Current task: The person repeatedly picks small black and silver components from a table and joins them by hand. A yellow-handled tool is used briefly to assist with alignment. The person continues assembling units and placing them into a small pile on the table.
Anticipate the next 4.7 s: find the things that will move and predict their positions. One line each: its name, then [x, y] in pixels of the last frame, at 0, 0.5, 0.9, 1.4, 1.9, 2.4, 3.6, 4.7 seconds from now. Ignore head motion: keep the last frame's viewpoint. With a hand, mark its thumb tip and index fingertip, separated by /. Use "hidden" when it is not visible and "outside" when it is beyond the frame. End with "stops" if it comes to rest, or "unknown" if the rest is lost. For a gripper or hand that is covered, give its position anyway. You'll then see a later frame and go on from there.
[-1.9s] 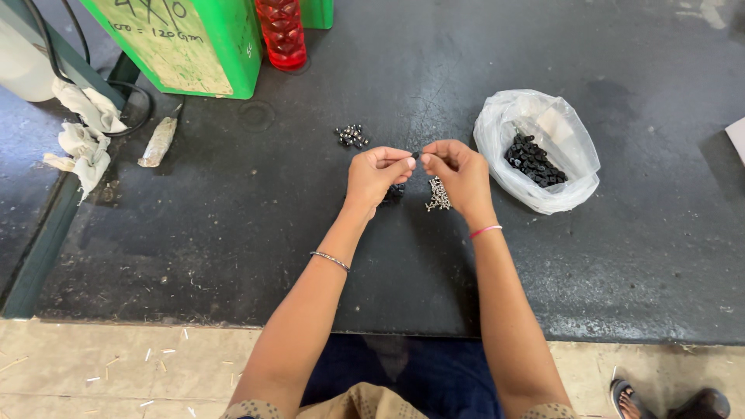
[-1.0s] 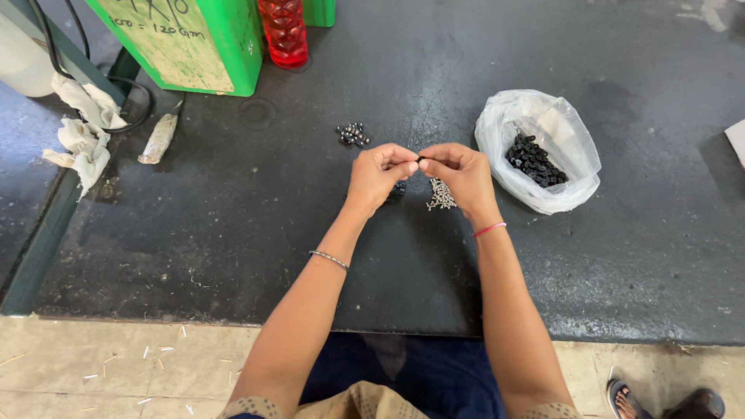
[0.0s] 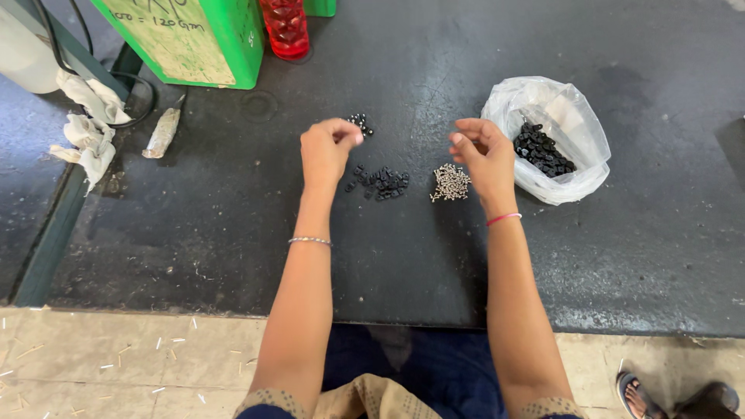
small black plastic component: hidden hidden [391, 142] [408, 145] [413, 148] [419, 148] [408, 146] [414, 151]
left hand: [357, 138]/[354, 131] [362, 147]/[357, 143] [386, 141]/[389, 135] [403, 149]/[404, 143] [410, 153]/[409, 147] [415, 153]/[414, 148] [406, 151]/[404, 147] [410, 157]/[409, 151]
right hand: [456, 136]/[458, 126] [466, 156]/[467, 151] [460, 171]/[460, 159] [440, 147]/[444, 142] [420, 154]/[423, 148] [424, 150]/[423, 142] [429, 155]/[433, 152] [420, 156]/[421, 149]

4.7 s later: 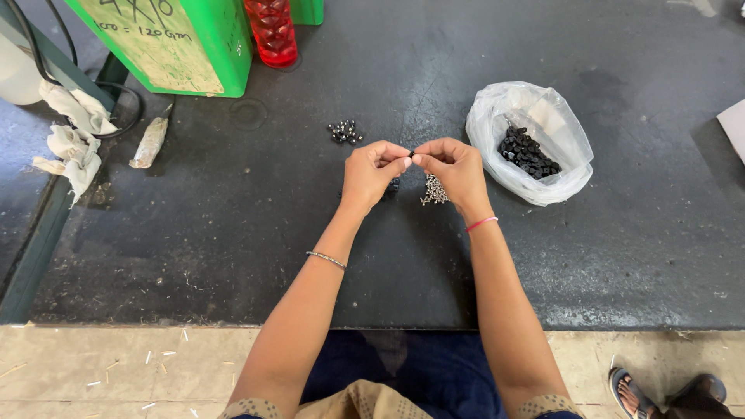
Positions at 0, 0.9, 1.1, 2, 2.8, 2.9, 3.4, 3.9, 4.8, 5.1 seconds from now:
small black plastic component: [411, 155] [418, 155] [420, 158] [423, 164] [430, 151] [433, 150] [430, 152] [409, 147] [318, 191] [318, 191]
left hand: [407, 161]/[406, 155] [412, 161]/[410, 157] [417, 163]/[415, 159] [421, 167]/[419, 164] [427, 154]/[424, 151] [431, 153]/[427, 151] [428, 159]/[424, 156] [402, 150]/[399, 143] [389, 202]/[385, 187] [392, 180]/[383, 174]
right hand: [417, 159]/[418, 153] [419, 160]/[418, 152] [421, 157]/[423, 154] [426, 162]/[428, 159] [433, 148]/[433, 147] [434, 147]/[436, 147] [433, 151]/[436, 152] [446, 148]/[447, 142] [483, 164]/[484, 161] [470, 196]/[470, 184]

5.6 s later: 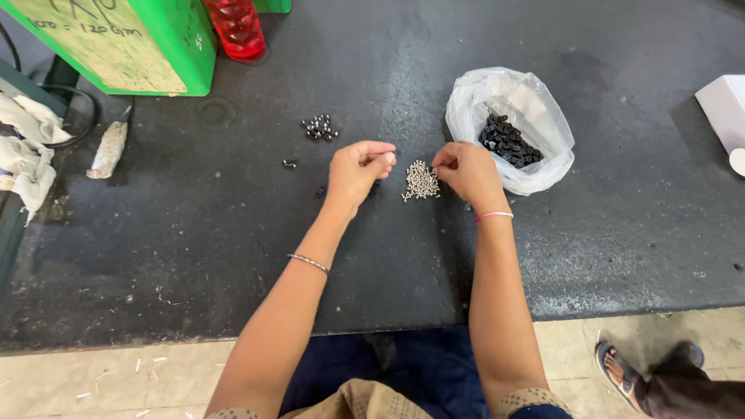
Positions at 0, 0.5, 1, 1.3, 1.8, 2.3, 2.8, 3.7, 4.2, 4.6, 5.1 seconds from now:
small black plastic component: [395, 152] [397, 160] [394, 157] [392, 152] [395, 159] [399, 163] [393, 162] [394, 172] [394, 176] [396, 182] [381, 176]
left hand: [390, 156]/[393, 149] [393, 164]/[395, 156] [390, 164]/[391, 155] [387, 157]/[387, 149] [392, 164]/[393, 156] [398, 169]/[398, 161] [387, 163]/[384, 159] [390, 177]/[389, 170] [391, 184]/[388, 177] [390, 187]/[390, 181] [374, 180]/[371, 172]
right hand: [440, 173]/[439, 164] [434, 179]/[427, 171] [428, 160]/[428, 156] [402, 151]/[405, 147] [401, 158]/[407, 154] [405, 163]/[405, 159] [425, 181]/[420, 167] [400, 177]/[403, 171] [398, 180]/[401, 175] [400, 186]/[400, 176] [393, 195]/[399, 172]

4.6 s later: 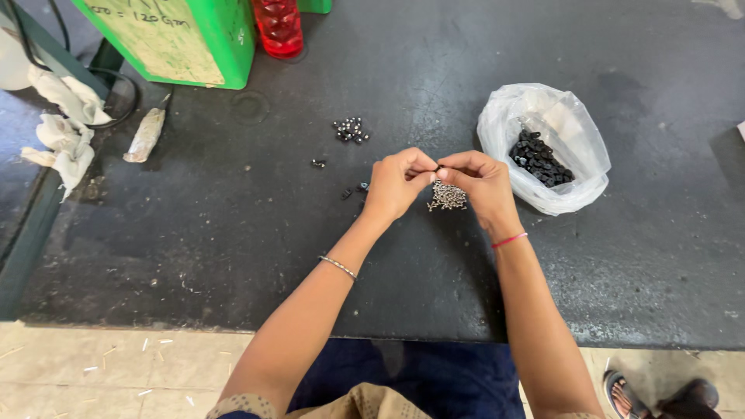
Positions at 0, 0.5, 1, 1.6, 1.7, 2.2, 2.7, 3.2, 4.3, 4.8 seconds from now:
small black plastic component: [438, 169] [424, 162] hidden hidden hidden hidden hidden hidden hidden hidden
left hand: [432, 173]/[431, 168] [417, 165]/[414, 156] [360, 147]/[350, 128] [398, 176]/[401, 167] [397, 178]/[401, 171] [393, 179]/[391, 172] [425, 183]/[424, 172] [429, 186]/[424, 178] stops
right hand: [442, 173]/[442, 163] [434, 182]/[441, 159] [475, 161]/[474, 153] [477, 168]/[474, 160] [479, 172]/[479, 164] [469, 204]/[469, 190] [453, 184]/[457, 178] [438, 185]/[441, 181] [448, 182]/[449, 173] [442, 187]/[445, 180]

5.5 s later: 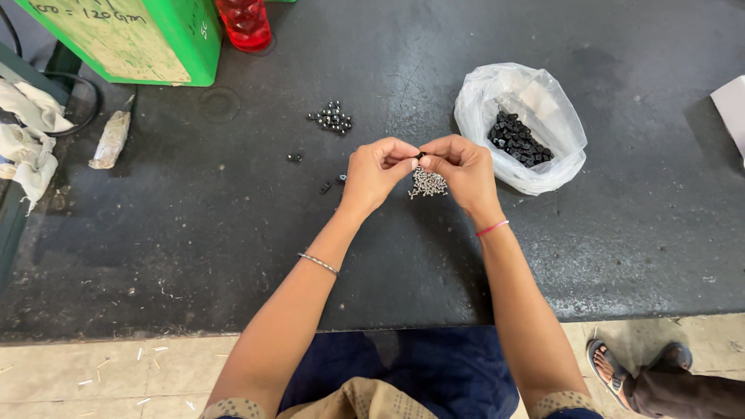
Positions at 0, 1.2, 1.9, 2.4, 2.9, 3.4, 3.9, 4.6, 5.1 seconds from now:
small black plastic component: [420, 155] [396, 139] [395, 141] [399, 144] [399, 141] [412, 148] [409, 148] [415, 151] [416, 153]
left hand: [412, 161]/[414, 154] [398, 144]/[402, 138] [399, 145]/[401, 142] [401, 149]/[405, 145] [401, 148]/[404, 144] [412, 152]/[406, 148] [408, 152]/[403, 149] [412, 155]/[408, 150] [411, 158]/[408, 153]
right hand: [424, 159]/[424, 151] [430, 163]/[423, 155] [446, 151]/[447, 145] [433, 149]/[434, 147] [426, 149]/[425, 146] [421, 150]/[424, 146] stops

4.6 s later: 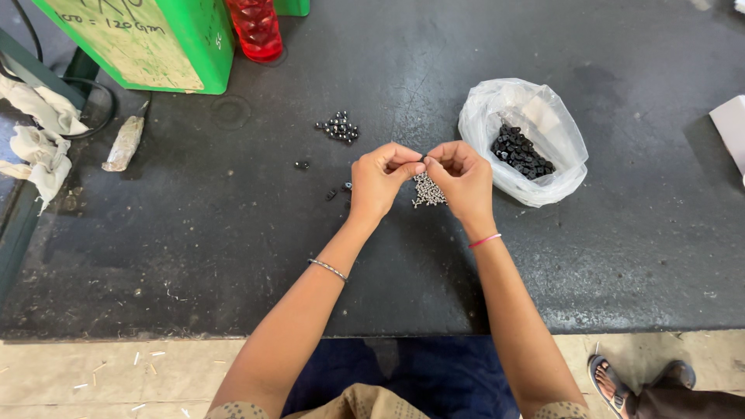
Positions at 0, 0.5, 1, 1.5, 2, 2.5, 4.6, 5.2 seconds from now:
small black plastic component: [424, 159] [425, 161] [421, 157] [423, 160] [429, 163] [427, 153] [365, 134] [370, 147]
right hand: [428, 160]/[431, 157] [430, 163]/[432, 159] [428, 161]/[430, 152] [428, 162]/[425, 155] [434, 161]/[436, 161] [433, 156]/[432, 150] [372, 142]/[374, 134] [375, 152]/[380, 147]

